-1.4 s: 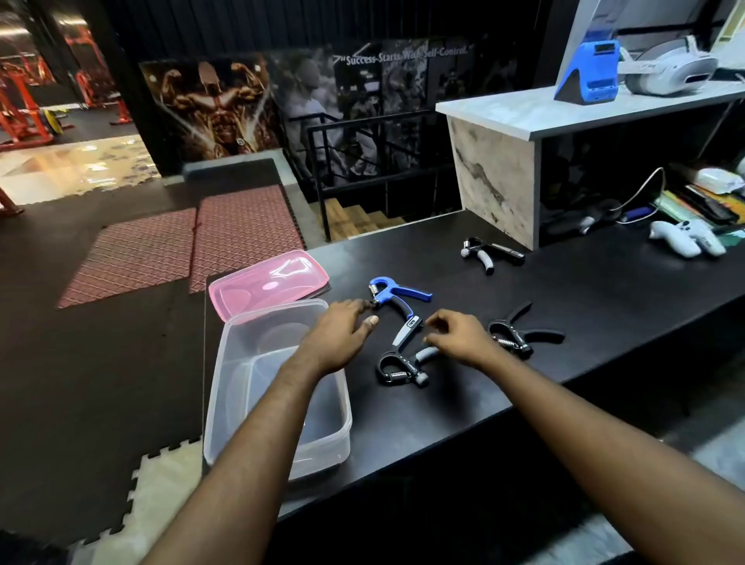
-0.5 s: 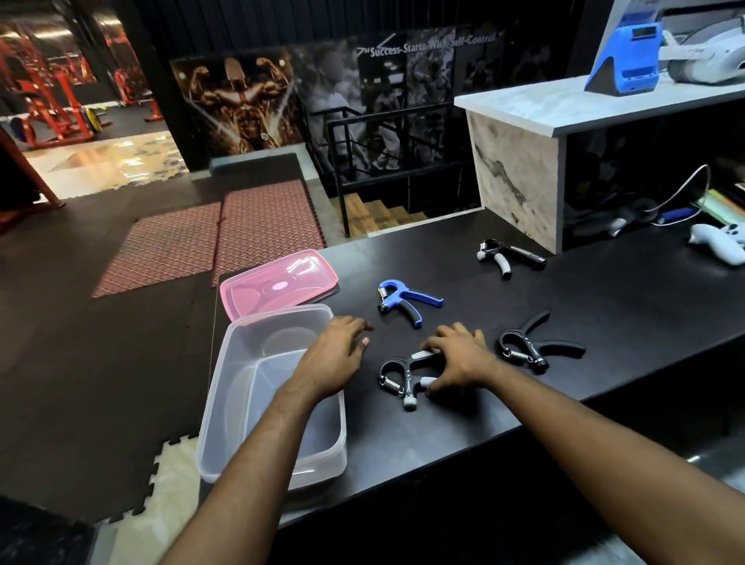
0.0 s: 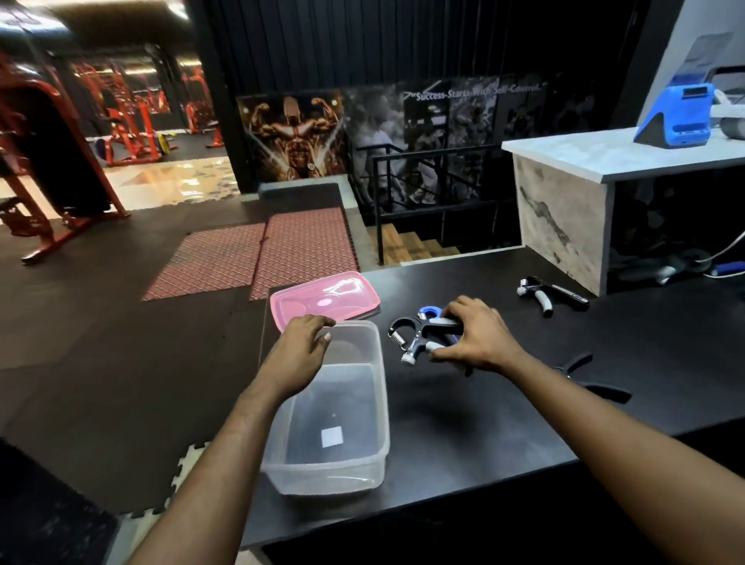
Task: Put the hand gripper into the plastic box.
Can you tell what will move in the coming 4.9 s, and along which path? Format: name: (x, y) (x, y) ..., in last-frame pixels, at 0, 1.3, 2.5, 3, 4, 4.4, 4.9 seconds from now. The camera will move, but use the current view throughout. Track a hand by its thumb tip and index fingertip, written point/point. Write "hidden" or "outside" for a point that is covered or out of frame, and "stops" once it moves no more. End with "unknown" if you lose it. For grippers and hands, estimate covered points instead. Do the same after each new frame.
black and grey hand gripper with counter: (419, 335) (309, 445) (329, 436) stops
black and grey hand gripper: (545, 292) (545, 292) (545, 292) (536, 286) (426, 280) (338, 311) (318, 372)
clear plastic box: (331, 408) (325, 405) (313, 401) (313, 401) (313, 401) (313, 401) (329, 406)
left hand: (327, 334)/(333, 323) (271, 364)/(282, 345) (481, 341)/(475, 329) (486, 305)/(480, 297) (390, 332)/(377, 318) (286, 384)/(268, 368) (267, 387)/(269, 367)
right hand: (427, 354)/(442, 326) (330, 460)/(331, 412) (518, 329)/(522, 317) (528, 302)/(553, 287) (437, 285)/(443, 281) (353, 323)/(363, 314) (330, 377)/(338, 362)

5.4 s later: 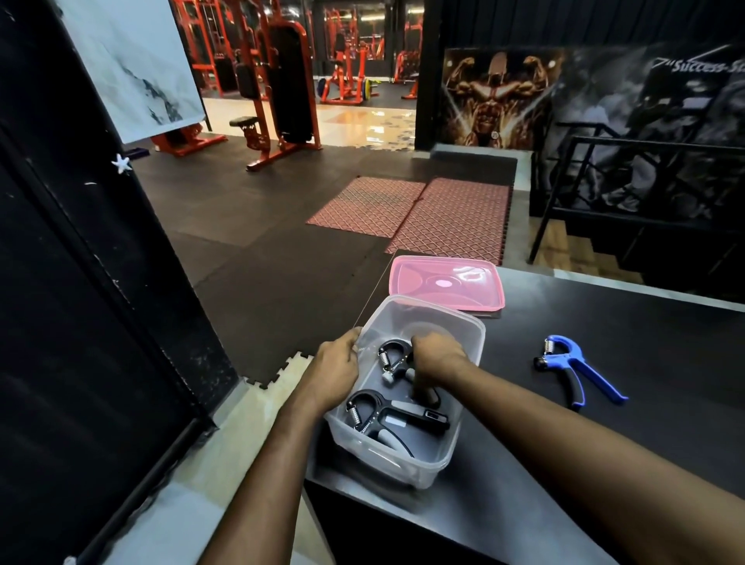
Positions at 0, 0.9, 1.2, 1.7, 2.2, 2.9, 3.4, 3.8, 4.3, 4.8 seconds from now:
blue hand gripper: (575, 366) (575, 366) (567, 362) (562, 338) (441, 304) (400, 348) (412, 352) stops
left hand: (353, 344)/(366, 328) (532, 366)/(530, 341) (538, 413)/(528, 385) (536, 373)/(530, 353) (372, 341)/(373, 326) (342, 363)/(358, 330) (420, 378)/(428, 358) (594, 495)/(585, 458) (621, 546)/(602, 518) (615, 553)/(593, 516)
right hand: (411, 379)/(421, 360) (548, 352)/(571, 348) (556, 381)/(589, 361) (560, 346)/(574, 352) (444, 324)/(462, 310) (418, 366)/(421, 354) (496, 352)/(503, 351) (647, 477)/(646, 450) outside/(703, 485) outside/(733, 500)

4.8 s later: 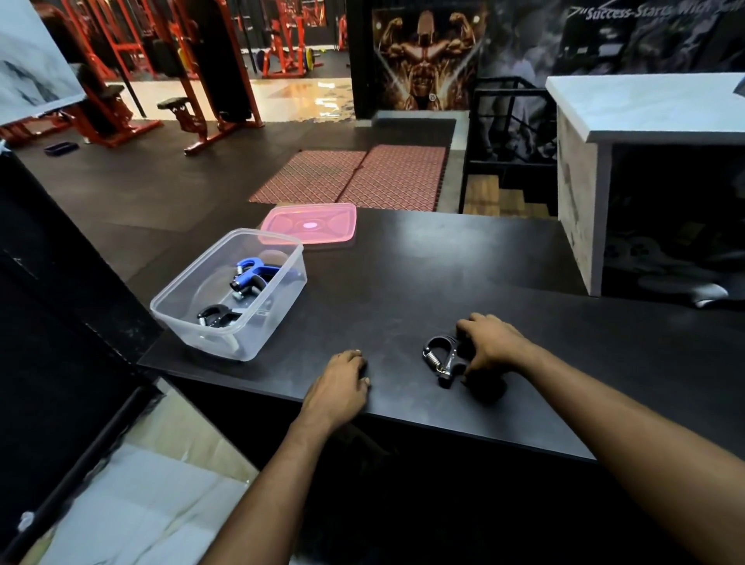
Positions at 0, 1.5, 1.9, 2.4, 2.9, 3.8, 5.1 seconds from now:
blue hand gripper: (254, 273) (254, 273) (254, 273) (254, 273) (243, 272) (252, 280) (319, 249)
all-black hand gripper: (452, 358) (189, 271) (214, 311) (221, 317) (320, 304) stops
clear plastic box: (231, 292) (231, 292) (232, 295) (236, 295) (237, 295) (234, 295) (338, 281)
left hand: (364, 377)/(362, 361) (138, 284)/(152, 274) (176, 268)/(191, 259) (178, 273)/(189, 254) (176, 272)/(188, 251) (175, 273)/(187, 250) (287, 248)/(291, 248)
right hand: (461, 381)/(461, 337) (191, 286)/(213, 267) (215, 323)/(230, 298) (220, 322)/(231, 300) (234, 285)/(249, 270) (249, 278)/(262, 254) (372, 244)/(381, 241)

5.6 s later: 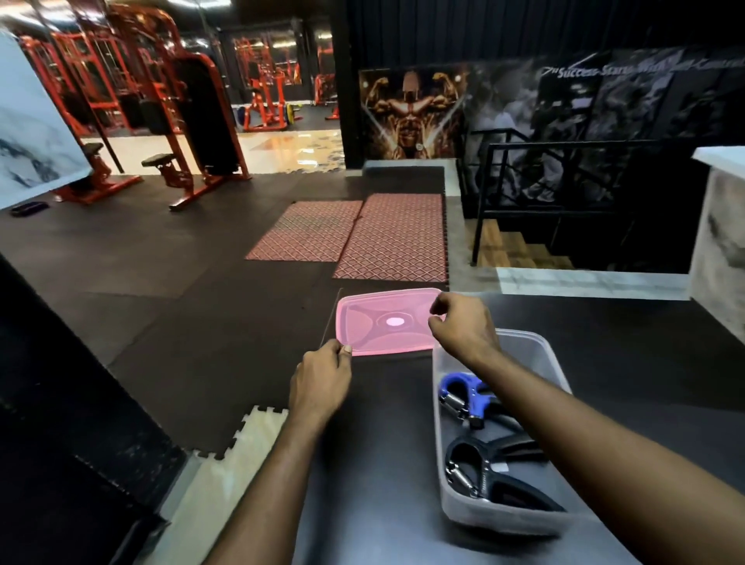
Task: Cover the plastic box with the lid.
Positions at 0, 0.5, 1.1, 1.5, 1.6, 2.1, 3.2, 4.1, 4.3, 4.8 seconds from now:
pink plastic lid: (392, 322) (391, 319) (374, 288) (368, 257) (387, 258) (490, 356) (502, 409) (500, 401) stops
left hand: (346, 345)/(342, 360) (295, 337)/(298, 345) (282, 314)/(284, 317) (325, 280)/(310, 263) (340, 280)/(327, 263) (434, 353)/(430, 370) (433, 383)/(426, 385) (446, 339)/(442, 323) (450, 331)/(448, 332) (456, 321)/(454, 326)
right hand: (434, 319)/(432, 313) (382, 347)/(384, 337) (372, 286)/(367, 280) (421, 228)/(423, 221) (450, 230)/(451, 221) (565, 321)/(560, 306) (552, 373)/(563, 374) (547, 361)/(561, 368) (537, 348)/(548, 346) (524, 320)/(527, 330)

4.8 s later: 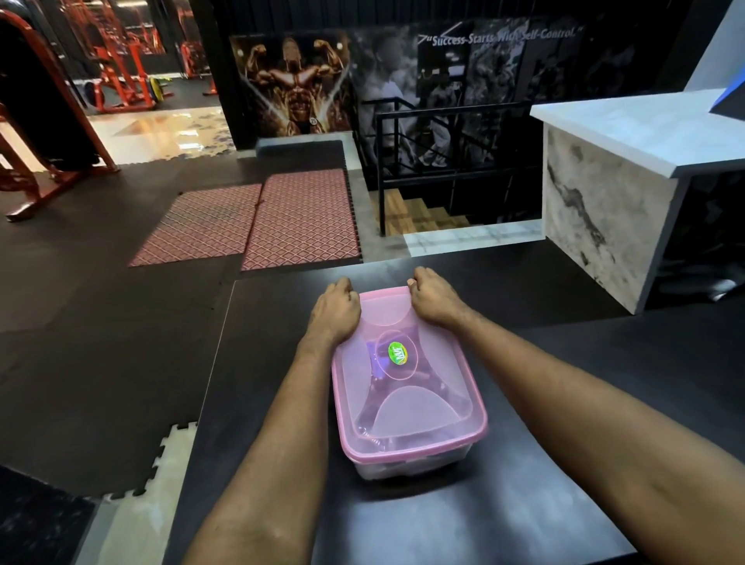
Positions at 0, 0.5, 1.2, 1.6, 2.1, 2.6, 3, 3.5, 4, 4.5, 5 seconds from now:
clear plastic box: (406, 405) (406, 405) (406, 405) (406, 405) (406, 405) (408, 403) (407, 398) (400, 373) stops
pink plastic lid: (400, 363) (402, 367) (402, 367) (402, 366) (402, 367) (402, 365) (401, 356) (394, 337) (394, 328) (394, 332) (394, 334)
left hand: (350, 293)/(350, 298) (353, 292)/(350, 300) (355, 290)/(351, 298) (356, 290)/(351, 299) (355, 289)/(350, 297) (355, 288)/(348, 296) (334, 318)/(323, 325) (331, 303)/(326, 320) (335, 322)/(332, 341) (339, 346)/(336, 366) (336, 349)/(334, 365)
right hand: (413, 280)/(417, 289) (409, 278)/(417, 291) (410, 276)/(410, 288) (412, 280)/(416, 294) (412, 281)/(415, 298) (433, 288)/(439, 311) (441, 293)/(449, 312) (438, 285)/(440, 307) (443, 302)/(450, 331) (452, 324)/(461, 349) (400, 344)/(425, 314)

